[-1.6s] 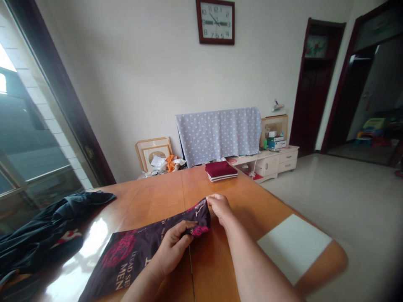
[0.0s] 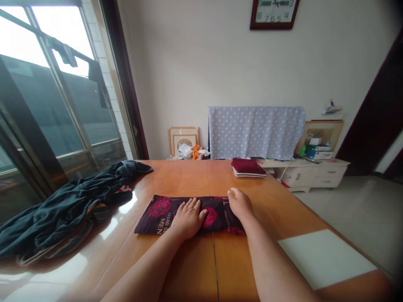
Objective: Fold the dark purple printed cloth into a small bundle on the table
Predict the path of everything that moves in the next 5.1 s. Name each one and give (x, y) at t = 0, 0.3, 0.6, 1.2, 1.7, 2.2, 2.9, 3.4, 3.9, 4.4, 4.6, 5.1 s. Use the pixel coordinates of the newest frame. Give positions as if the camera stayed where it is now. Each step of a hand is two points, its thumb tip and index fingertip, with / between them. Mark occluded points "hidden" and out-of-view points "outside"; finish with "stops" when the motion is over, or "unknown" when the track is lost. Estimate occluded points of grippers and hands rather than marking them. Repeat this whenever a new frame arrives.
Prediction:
dark purple printed cloth: (189, 215) (188, 215) (187, 216) (190, 224) (190, 261) (188, 258) (183, 276) (178, 264) (186, 227) (184, 217) (186, 220) (188, 220)
left hand: (207, 212)/(201, 202) (207, 213)/(201, 203) (201, 211)/(199, 202) (173, 233)/(185, 222) (163, 265)/(177, 241) outside/(193, 277) outside/(172, 293) outside (160, 202)/(178, 216) (172, 219)/(174, 208) (170, 209)/(172, 211) (175, 228)/(168, 211)
right hand: (230, 192)/(230, 189) (217, 197)/(215, 193) (215, 215)/(215, 206) (227, 259)/(225, 257) (221, 263)/(219, 267) (226, 289)/(218, 275) outside/(207, 255) (197, 283)/(197, 276) (196, 222)/(202, 228) (191, 211)/(193, 211) (192, 210)/(194, 213) (196, 211)/(196, 212)

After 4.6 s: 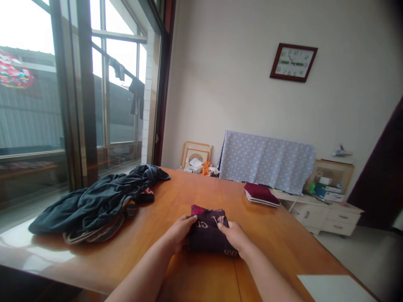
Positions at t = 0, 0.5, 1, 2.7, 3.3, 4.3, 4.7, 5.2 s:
dark purple printed cloth: (211, 231) (212, 232) (212, 232) (213, 232) (215, 243) (218, 252) stops
left hand: (200, 216)/(198, 219) (205, 235)/(195, 218) (200, 221)/(194, 209) (204, 214)/(206, 211) (204, 226)/(192, 229) (205, 233)/(200, 240) (205, 228)/(201, 236) (202, 232)/(199, 238)

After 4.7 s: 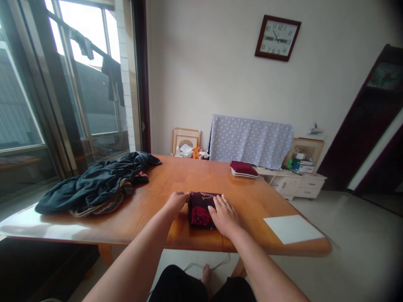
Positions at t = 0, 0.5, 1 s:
left hand: (193, 194)/(190, 201) (191, 198)/(189, 202) (206, 208)/(207, 201)

